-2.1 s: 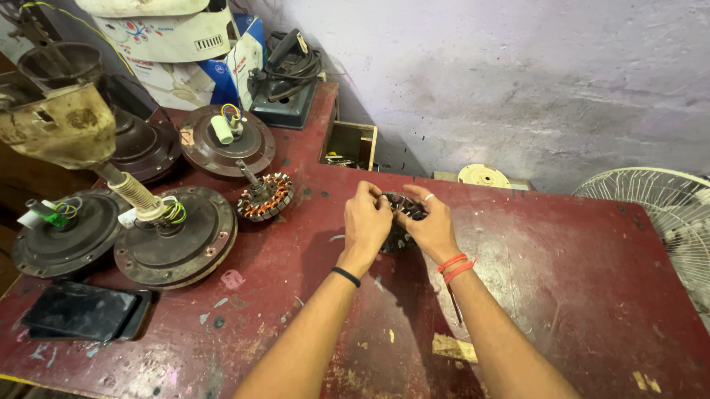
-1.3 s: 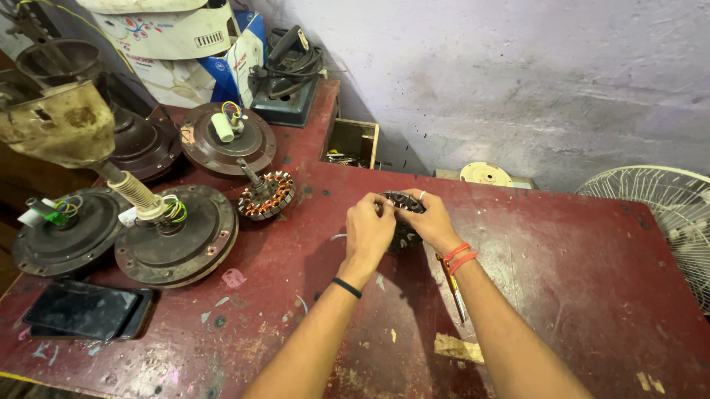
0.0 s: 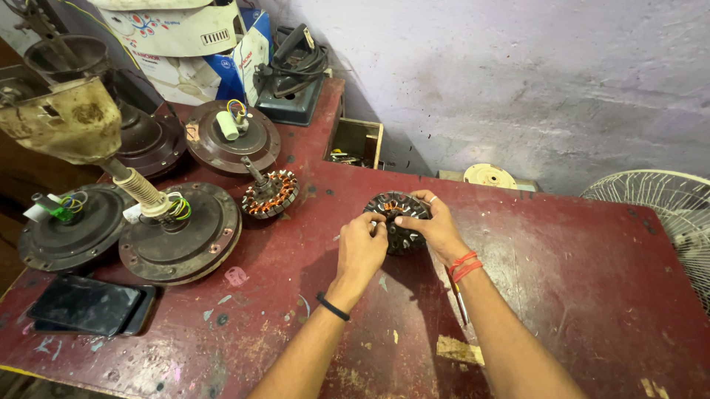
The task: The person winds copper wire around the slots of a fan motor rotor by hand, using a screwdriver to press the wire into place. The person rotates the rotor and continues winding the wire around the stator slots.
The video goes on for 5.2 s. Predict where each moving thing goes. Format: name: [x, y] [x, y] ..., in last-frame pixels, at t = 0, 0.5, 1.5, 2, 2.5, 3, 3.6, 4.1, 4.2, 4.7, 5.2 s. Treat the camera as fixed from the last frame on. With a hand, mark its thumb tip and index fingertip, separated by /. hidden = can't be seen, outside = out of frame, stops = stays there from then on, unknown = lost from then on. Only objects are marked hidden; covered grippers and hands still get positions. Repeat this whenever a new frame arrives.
thin copper wire strand: [385, 219] [387, 221] [386, 231] [391, 246] [388, 214] hidden hidden hidden hidden hidden [393, 212]
left hand: [381, 223]/[382, 220] [378, 230]/[381, 225] [375, 246]/[380, 244] [384, 269]/[385, 268] [384, 215]/[386, 228] [385, 195]/[389, 212] [386, 191]/[386, 203] [393, 195]/[391, 204] [393, 196]/[391, 205] [394, 198]/[392, 204] [389, 215]/[386, 223]
right hand: [398, 219]/[406, 197] [400, 219]/[397, 208] [400, 219]/[398, 207] [402, 222]/[397, 196] [398, 216]/[400, 207] [402, 211]/[408, 187] [400, 208]/[406, 187] [401, 210]/[410, 193] [400, 211]/[406, 195] [400, 214]/[400, 201] [401, 219]/[400, 208]

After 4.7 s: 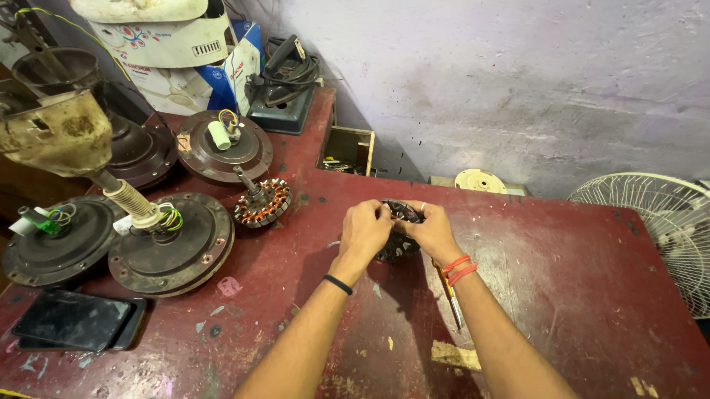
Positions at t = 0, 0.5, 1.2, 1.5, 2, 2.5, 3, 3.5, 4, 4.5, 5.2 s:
thin copper wire strand: hidden [386, 220] [383, 233] [384, 235] [391, 245] [393, 265] [390, 241] hidden hidden hidden hidden
left hand: [386, 206]/[384, 211] [381, 223]/[378, 231] [377, 241]/[376, 248] [379, 246]/[380, 253] [392, 268]/[390, 274] [392, 313]/[386, 323] [395, 258]/[399, 266] [398, 250]/[407, 264] [382, 198]/[382, 211] [382, 195]/[381, 210] [382, 203]/[380, 212]
right hand: [393, 221]/[393, 208] [394, 226]/[392, 215] [394, 226]/[392, 216] [395, 225]/[393, 215] [398, 222]/[397, 214] [399, 222]/[396, 216] [396, 220]/[402, 197] [385, 230]/[387, 218] [393, 215]/[404, 195] [392, 217]/[398, 193] [390, 218]/[389, 204]

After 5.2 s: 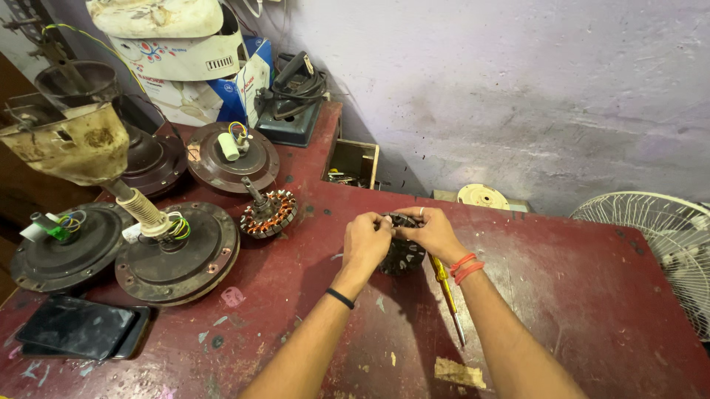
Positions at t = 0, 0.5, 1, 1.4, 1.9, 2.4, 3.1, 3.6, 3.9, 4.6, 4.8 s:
thin copper wire strand: hidden hidden [384, 239] [385, 247] [384, 236] [387, 249] [395, 263] [393, 237] hidden hidden hidden
left hand: [387, 217]/[385, 225] [384, 229]/[382, 237] [383, 245]/[383, 257] [382, 261]/[381, 265] [380, 242]/[382, 247] [379, 269]/[382, 268] [404, 294]/[407, 293] [395, 251]/[399, 259] [381, 222]/[388, 235] [385, 218]/[392, 234] [387, 220]/[392, 236]
right hand: [395, 232]/[394, 217] [398, 230]/[397, 215] [397, 237]/[397, 221] [396, 235]/[396, 222] [396, 234]/[393, 231] [397, 235]/[395, 225] [397, 243]/[396, 229] [402, 236]/[403, 231] [399, 237]/[409, 220] [400, 234]/[404, 211] [401, 235]/[405, 214]

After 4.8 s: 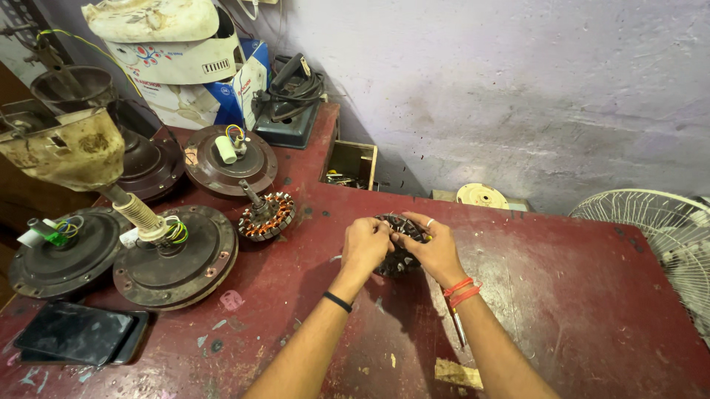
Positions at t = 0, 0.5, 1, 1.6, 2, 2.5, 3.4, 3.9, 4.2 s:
left hand: [384, 221]/[389, 237] [392, 222]/[391, 239] [388, 225]/[386, 238] [388, 226]/[387, 238] [379, 220]/[386, 239] [377, 227]/[380, 246] [389, 235]/[388, 250] [393, 239]/[391, 248] [395, 246]/[388, 260]
right hand: [399, 236]/[403, 215] [400, 234]/[401, 215] [414, 229]/[395, 216] [413, 215]/[393, 216] [405, 213]/[395, 225] [397, 230]/[397, 212] [411, 235]/[409, 227] stops

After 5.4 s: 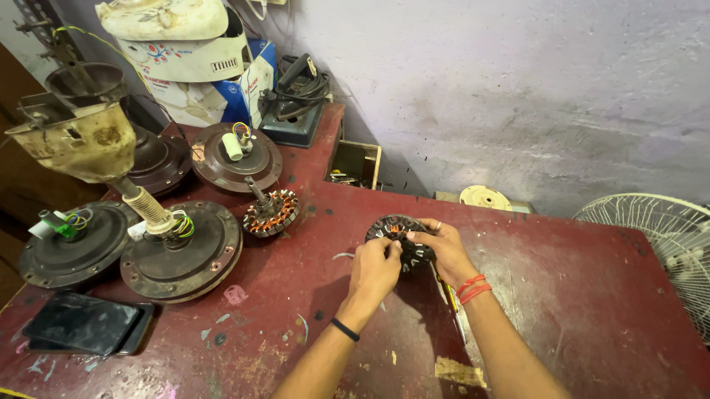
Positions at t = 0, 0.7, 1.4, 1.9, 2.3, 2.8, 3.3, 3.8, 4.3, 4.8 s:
yellow-handled screwdriver: [449, 294] [449, 294] [449, 294] [449, 294] [449, 294] [449, 294] [449, 294] [449, 294] [446, 275] [495, 244]
left hand: [397, 241]/[397, 250] [398, 248]/[397, 252] [397, 233]/[395, 225] [395, 240]/[392, 230] [394, 244]/[394, 247] [395, 241]/[395, 243] [395, 259]/[395, 259] [392, 229]/[387, 205] [396, 240]/[400, 218] [395, 230]/[405, 214]
right hand: [412, 236]/[410, 226] [406, 228]/[402, 226] [408, 234]/[404, 229] [408, 233]/[406, 230] [408, 233]/[407, 226] [410, 236]/[407, 232] [405, 237]/[400, 232] [412, 231]/[409, 225] [450, 308]/[464, 301] [464, 252]/[464, 248]

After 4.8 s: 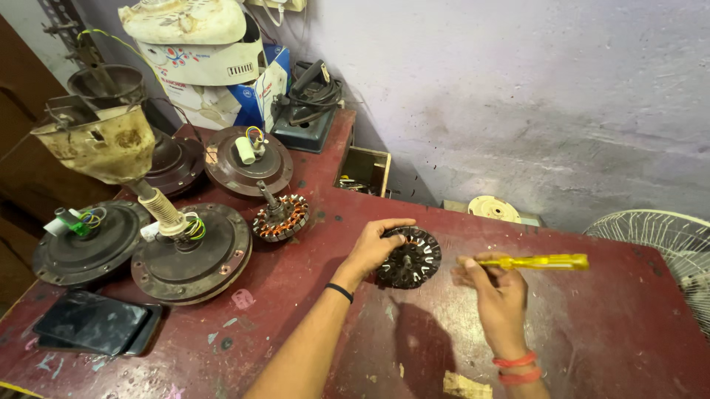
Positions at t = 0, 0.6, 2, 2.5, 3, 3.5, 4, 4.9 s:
black fan motor stator: [407, 257] [408, 258] [412, 258] [410, 257] [409, 257] [408, 256] [400, 249] [399, 234]
yellow-handled screwdriver: [516, 263] [440, 208] [481, 224] [463, 205] [504, 235] [466, 250] [454, 242] [437, 215]
left hand: [403, 240]/[413, 224] [409, 247]/[418, 224] [410, 242]/[419, 223] [410, 241]/[419, 222] [408, 240]/[411, 224] [410, 241]/[409, 227] [394, 234]/[393, 217] [391, 218]/[395, 203]
right hand: [473, 265]/[473, 260] [422, 222]/[429, 218] [445, 227]/[446, 235] [433, 217]/[442, 216] [479, 244]/[479, 246] [465, 268]/[477, 263] [459, 260]/[466, 259] [421, 236]/[421, 232]

